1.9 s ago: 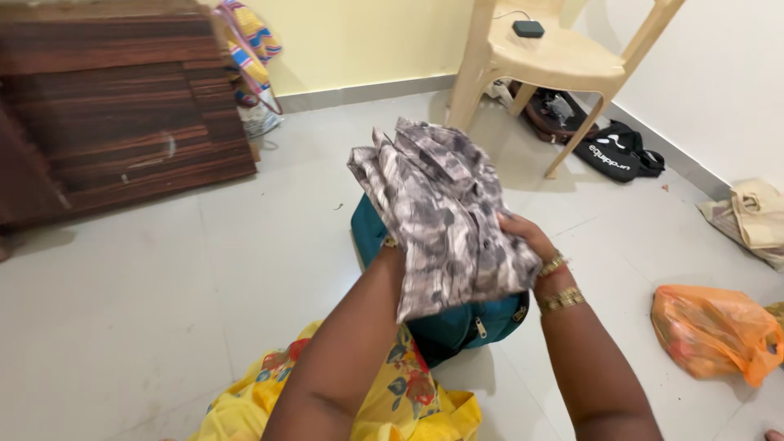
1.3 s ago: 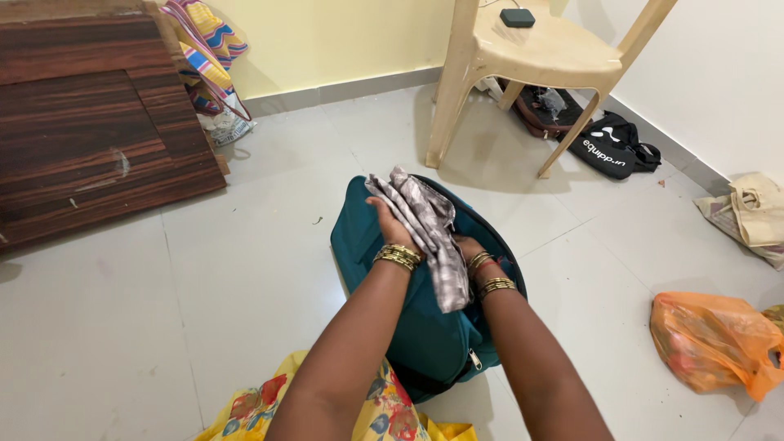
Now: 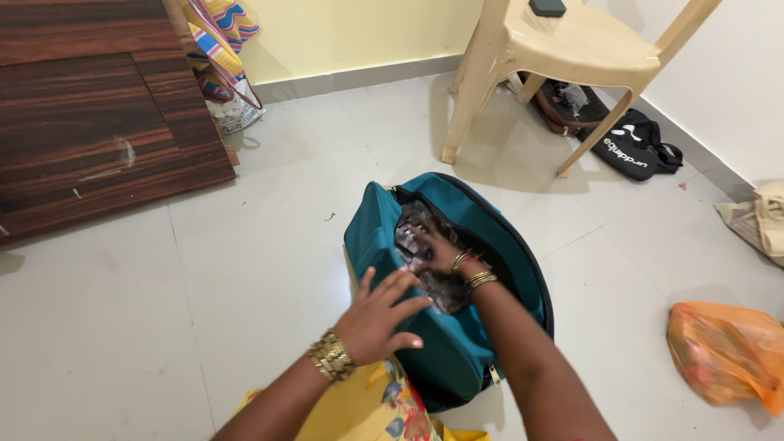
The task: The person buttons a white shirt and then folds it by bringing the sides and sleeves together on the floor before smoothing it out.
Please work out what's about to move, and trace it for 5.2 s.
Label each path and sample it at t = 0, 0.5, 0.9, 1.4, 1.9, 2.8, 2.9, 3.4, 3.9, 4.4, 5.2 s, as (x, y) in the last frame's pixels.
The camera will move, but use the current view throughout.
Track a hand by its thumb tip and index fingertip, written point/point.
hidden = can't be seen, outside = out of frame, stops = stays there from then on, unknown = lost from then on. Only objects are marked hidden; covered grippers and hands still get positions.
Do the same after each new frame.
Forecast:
grey patterned folded shirt: (429, 255) (454, 239) hidden hidden hidden hidden hidden hidden hidden hidden hidden
white long-sleeved shirt: hidden hidden outside outside outside (174, 413) (167, 412) (153, 399) (146, 411) (170, 394) (146, 397)
teal travel bag: (448, 294) (459, 258) stops
left hand: (419, 343)/(421, 303) outside/(137, 440) outside outside outside outside outside outside/(196, 418) outside/(199, 435) (186, 418)/(178, 427) (164, 388)/(155, 392)
right hand: (417, 271)/(411, 226) (485, 276)/(482, 256) (314, 337)/(305, 310) outside/(216, 399) outside/(202, 399) (325, 281)/(330, 277) (336, 273)/(348, 270) (259, 348)/(261, 318) (308, 293)/(329, 279) (250, 330)/(260, 324) (240, 299)/(243, 300)

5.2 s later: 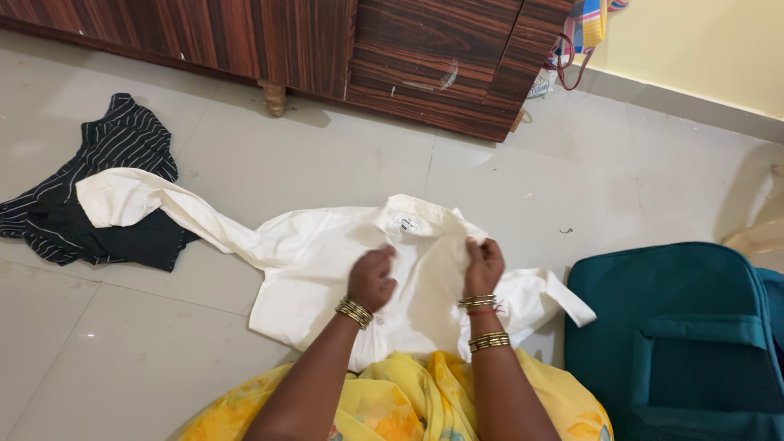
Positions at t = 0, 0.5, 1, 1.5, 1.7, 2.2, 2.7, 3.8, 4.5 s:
left hand: (386, 273)/(379, 271) (394, 286)/(392, 281) (395, 296)/(398, 290) (396, 296)/(394, 294) (396, 292)/(394, 293) (401, 271)/(397, 270) (408, 268)/(407, 264) (407, 269)/(407, 265) (399, 261)/(395, 264)
right hand: (469, 242)/(470, 245) (449, 263)/(447, 259) (421, 286)/(430, 275) (422, 279)/(428, 276) (428, 274)/(432, 274) (429, 274)/(433, 279) (414, 268)/(417, 269) (418, 271)/(416, 271) (405, 273)/(408, 271)

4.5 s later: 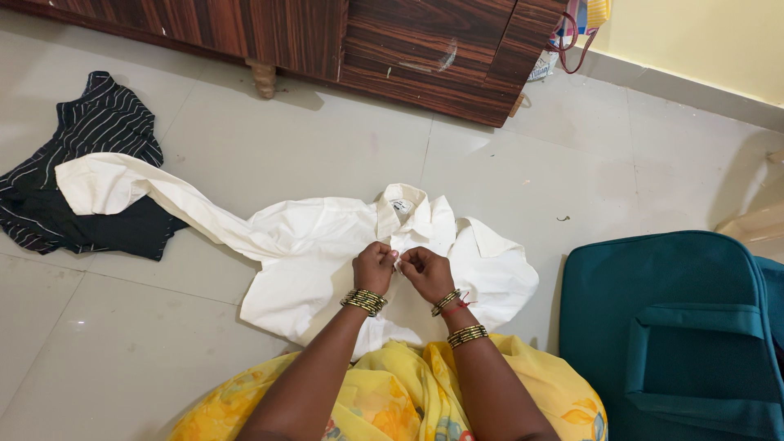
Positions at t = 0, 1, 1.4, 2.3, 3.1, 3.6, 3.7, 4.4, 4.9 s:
white long-sleeved shirt: (380, 265) (378, 266) (376, 265) (368, 262) (360, 248) (355, 251) (353, 251) (361, 261) (361, 253)
left hand: (395, 252)/(391, 255) (395, 254)/(386, 239) (372, 240)/(358, 228) (348, 227)/(333, 221) (376, 245)/(371, 238) (380, 287)/(371, 273) (379, 286)/(372, 271) (374, 285)/(367, 275) (369, 268)/(363, 264)
right hand: (401, 264)/(404, 262) (405, 263)/(405, 259) (433, 262)/(435, 260) (446, 282)/(447, 258) (464, 243)/(469, 230) (425, 251)/(423, 255) (417, 228)/(407, 235) (464, 249)/(465, 244) (416, 266)/(420, 256)

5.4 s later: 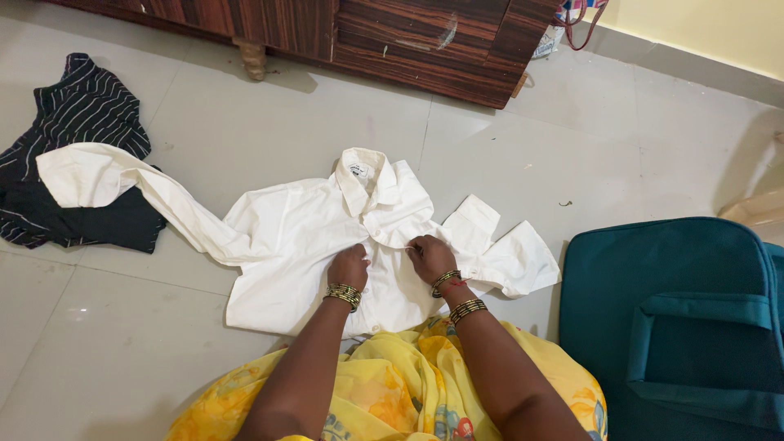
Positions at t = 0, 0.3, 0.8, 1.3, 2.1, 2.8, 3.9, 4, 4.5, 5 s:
white long-sleeved shirt: (361, 243) (363, 245) (373, 267) (377, 301) (376, 284) (376, 292) (389, 295) (390, 294) (387, 290) (391, 286)
left hand: (368, 260)/(363, 256) (368, 261)/(363, 259) (376, 278)/(374, 276) (393, 333)/(395, 327) (395, 314)/(397, 308) (389, 309)/(385, 309) (420, 334)/(402, 325) (414, 327)/(398, 329) (391, 304)/(385, 321) (397, 315)/(393, 306)
right hand: (409, 251)/(412, 249) (409, 253)/(413, 251) (423, 270)/(423, 272) (406, 335)/(406, 330) (407, 313)/(404, 312) (394, 331)/(401, 324) (425, 298)/(425, 292) (425, 299)/(422, 288) (405, 329)/(411, 300) (414, 314)/(425, 287)

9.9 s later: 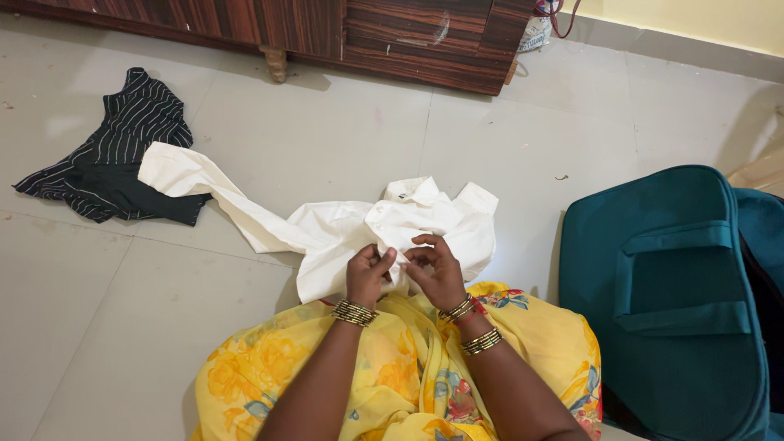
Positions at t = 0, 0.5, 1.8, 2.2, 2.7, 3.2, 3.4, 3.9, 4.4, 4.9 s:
left hand: (393, 251)/(390, 259) (408, 266)/(397, 244) (404, 262)/(390, 243) (401, 262)/(391, 246) (395, 259)/(376, 244) (394, 259)/(376, 244) (394, 257)/(379, 241) (411, 269)/(407, 262) (389, 250)/(395, 244) (383, 249)/(391, 238)
right hand: (406, 268)/(417, 240) (416, 259)/(429, 236) (422, 258)/(435, 235) (409, 264)/(429, 235) (400, 267)/(415, 247) (405, 265)/(419, 238) (402, 268)/(418, 236) (421, 253)/(433, 227) (409, 268)/(421, 236) (411, 259)/(420, 233)

